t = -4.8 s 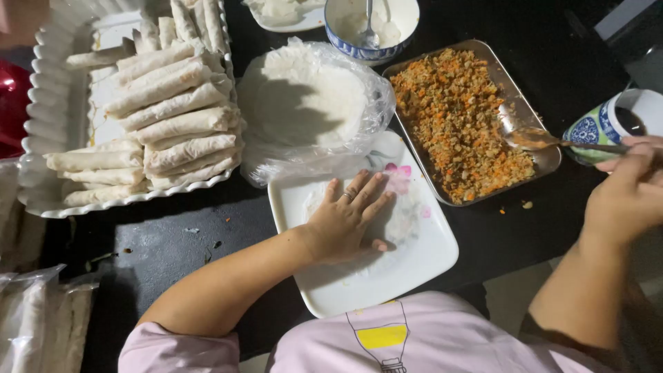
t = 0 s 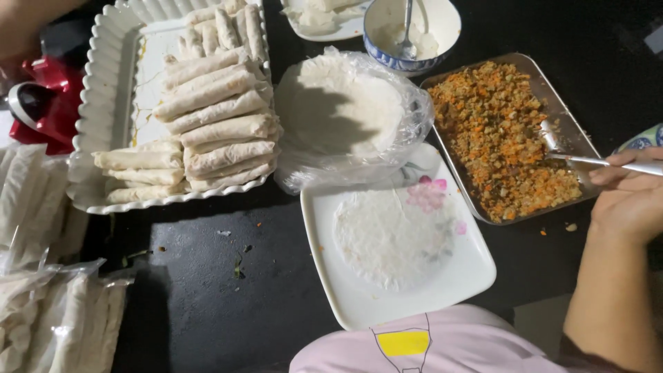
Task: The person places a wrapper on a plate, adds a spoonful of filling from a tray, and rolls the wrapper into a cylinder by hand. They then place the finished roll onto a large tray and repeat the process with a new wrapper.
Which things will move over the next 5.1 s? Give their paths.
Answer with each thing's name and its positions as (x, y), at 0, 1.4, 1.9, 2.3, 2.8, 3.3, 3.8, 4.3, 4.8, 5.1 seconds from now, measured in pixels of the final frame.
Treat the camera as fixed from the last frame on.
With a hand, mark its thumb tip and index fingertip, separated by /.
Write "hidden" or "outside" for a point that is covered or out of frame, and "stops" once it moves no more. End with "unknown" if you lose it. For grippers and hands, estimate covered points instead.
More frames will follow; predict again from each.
metal serving spoon: (590, 161) (594, 159) (582, 165) (587, 165) (584, 164) (551, 166) (413, 213) (407, 208) (404, 215) (417, 212)
thin round spring roll wrapper: (392, 233) (392, 233) (374, 233) (381, 238) (383, 239) (380, 236) (383, 235) stops
portion of carrot and meat filling: hidden hidden hidden hidden hidden (485, 161) (376, 221) (371, 220) (368, 229) (370, 231)
right hand: outside/(636, 162) outside/(624, 174) outside/(630, 171) outside/(629, 171) outside/(634, 167) (657, 172)/(622, 173) (471, 198)/(451, 195) (472, 200)/(454, 202) (470, 215)/(451, 219) (491, 213)/(469, 217)

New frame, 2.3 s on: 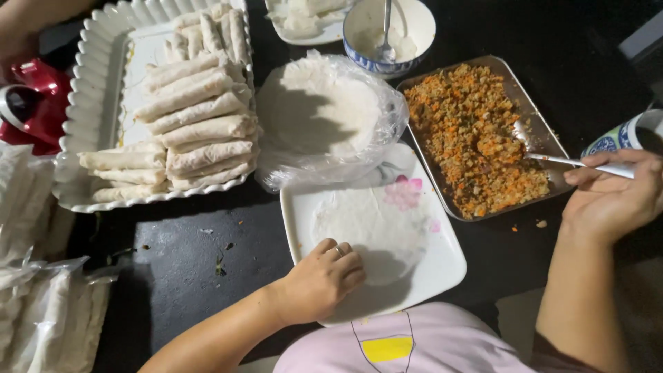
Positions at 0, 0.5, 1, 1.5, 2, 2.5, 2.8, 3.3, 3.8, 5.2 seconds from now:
metal serving spoon: (570, 162) (567, 161) (536, 162) (401, 209) (394, 203) (391, 211) (404, 208) (415, 209) (411, 208) (568, 152)
portion of carrot and meat filling: hidden hidden (472, 157) (363, 217) (358, 216) (355, 224) (357, 227) (357, 228) (364, 235) (364, 235)
left hand: (348, 290)/(358, 275) (354, 296)/(339, 268) (335, 247)/(326, 235) (326, 239)/(327, 215) (330, 246)/(328, 218) (327, 244)/(328, 224) (329, 243)/(332, 224) (330, 253)/(338, 228) (328, 245)/(334, 221) (335, 244)/(337, 230)
right hand: (647, 167)/(610, 168) (650, 165)/(614, 164) (636, 169)/(603, 170) (457, 193)/(438, 191) (459, 196)/(440, 198) (456, 211)/(437, 215) (477, 209)/(455, 212) (487, 210)/(465, 217) (477, 213)/(454, 212) (661, 160)/(639, 153)

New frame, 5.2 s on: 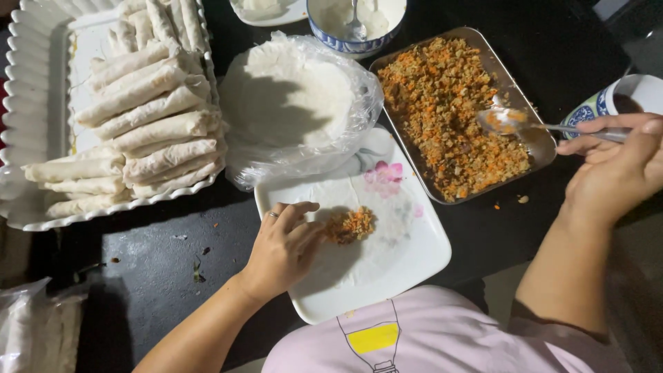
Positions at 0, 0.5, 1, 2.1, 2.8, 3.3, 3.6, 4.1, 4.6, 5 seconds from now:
metal serving spoon: (551, 127) (544, 119) (536, 135) (527, 129) (530, 128) (526, 137) (527, 133) (556, 138) (537, 128) (534, 134)
right hand: (642, 131)/(621, 125) (622, 122)/(614, 122) (608, 131)/(607, 125) (586, 129)/(591, 122) (592, 138)/(595, 131) (581, 138)/(583, 129) (589, 133)/(592, 129) (619, 140)/(612, 137) (599, 141)/(594, 137) (594, 140)/(589, 139)

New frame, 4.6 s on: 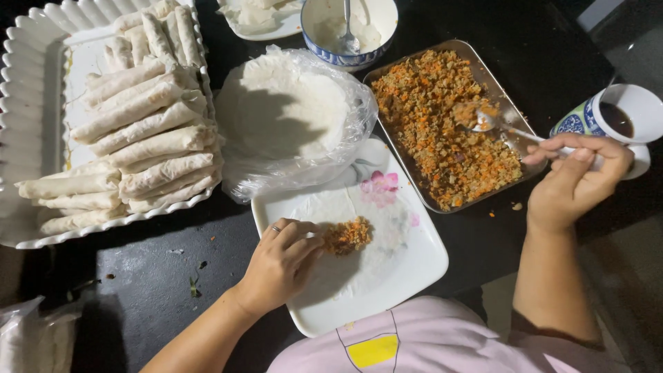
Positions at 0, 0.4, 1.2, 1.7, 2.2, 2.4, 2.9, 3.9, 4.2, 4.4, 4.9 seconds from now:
metal serving spoon: (524, 135) (521, 141) (525, 133) (528, 133) (532, 135) (515, 141) (519, 142) (424, 203) (420, 209) (419, 211) (426, 207)
left hand: (318, 254)/(320, 240) (316, 254)/(320, 240) (315, 257)/(319, 244) (315, 255)/(319, 242) (316, 254)/(320, 240) (316, 256)/(321, 243) (316, 253)/(321, 241) (294, 224)/(300, 215) (295, 224)/(299, 217) (299, 226)/(299, 219) (306, 234)/(302, 223)
right hand: (584, 147)/(579, 143) (578, 146)/(574, 145) (578, 138)/(584, 132) (585, 145)/(594, 132) (585, 146)/(593, 133) (573, 147)/(579, 133) (574, 143)/(579, 132) (476, 188)/(474, 188) (468, 207)/(470, 208) (463, 215)/(468, 218) (489, 216)/(490, 213)

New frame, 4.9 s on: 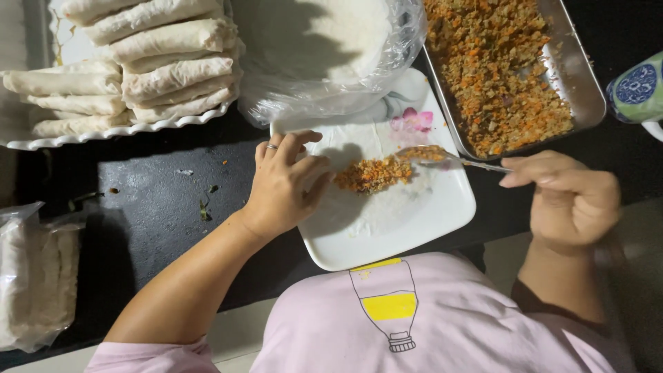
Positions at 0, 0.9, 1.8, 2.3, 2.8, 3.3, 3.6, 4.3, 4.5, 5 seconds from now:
metal serving spoon: (472, 163) (592, 94) (476, 168) (458, 162) (427, 165) (471, 158) (468, 180) (438, 178) (428, 179) (460, 159)
left hand: (328, 179)/(326, 166) (335, 186)/(334, 178) (329, 180)/(330, 171) (330, 192)/(337, 180) (335, 198)/(340, 180) (344, 205)/(334, 180) (340, 199)/(331, 179) (336, 196)/(331, 182) (336, 198)/(332, 189) (334, 200)/(329, 189)
right hand: (551, 180)/(552, 177) outside (533, 181)/(536, 178) (517, 173)/(519, 171) (472, 184)/(475, 183) (550, 172)/(548, 165) (539, 185)/(538, 180) (521, 183)/(516, 176) (503, 182)/(500, 178) (546, 178)/(538, 167)

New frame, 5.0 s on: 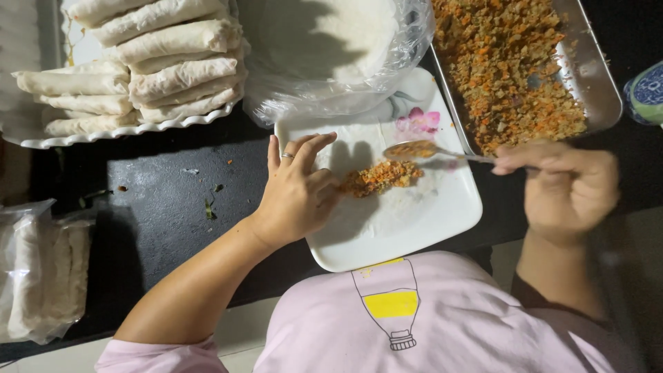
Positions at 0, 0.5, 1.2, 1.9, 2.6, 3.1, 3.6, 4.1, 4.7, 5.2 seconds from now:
metal serving spoon: (462, 156) (481, 151) (589, 110) stops
left hand: (337, 199)/(332, 188) (340, 195)/(339, 183) (336, 183)/(342, 172) (333, 178)/(338, 166) (333, 179)/(336, 166) (340, 193)/(347, 178) (335, 196)/(338, 188) (341, 197)/(339, 187) (368, 234)/(372, 224) (366, 210)/(356, 188)
right hand: (550, 175)/(542, 164) (579, 162)/(571, 149) (561, 138)/(543, 130) (413, 137)/(416, 133) (411, 167)/(408, 164) (419, 161)/(394, 166) (420, 171)/(414, 169) (433, 180)/(423, 180) (423, 221)/(423, 207) (415, 177)/(420, 173)

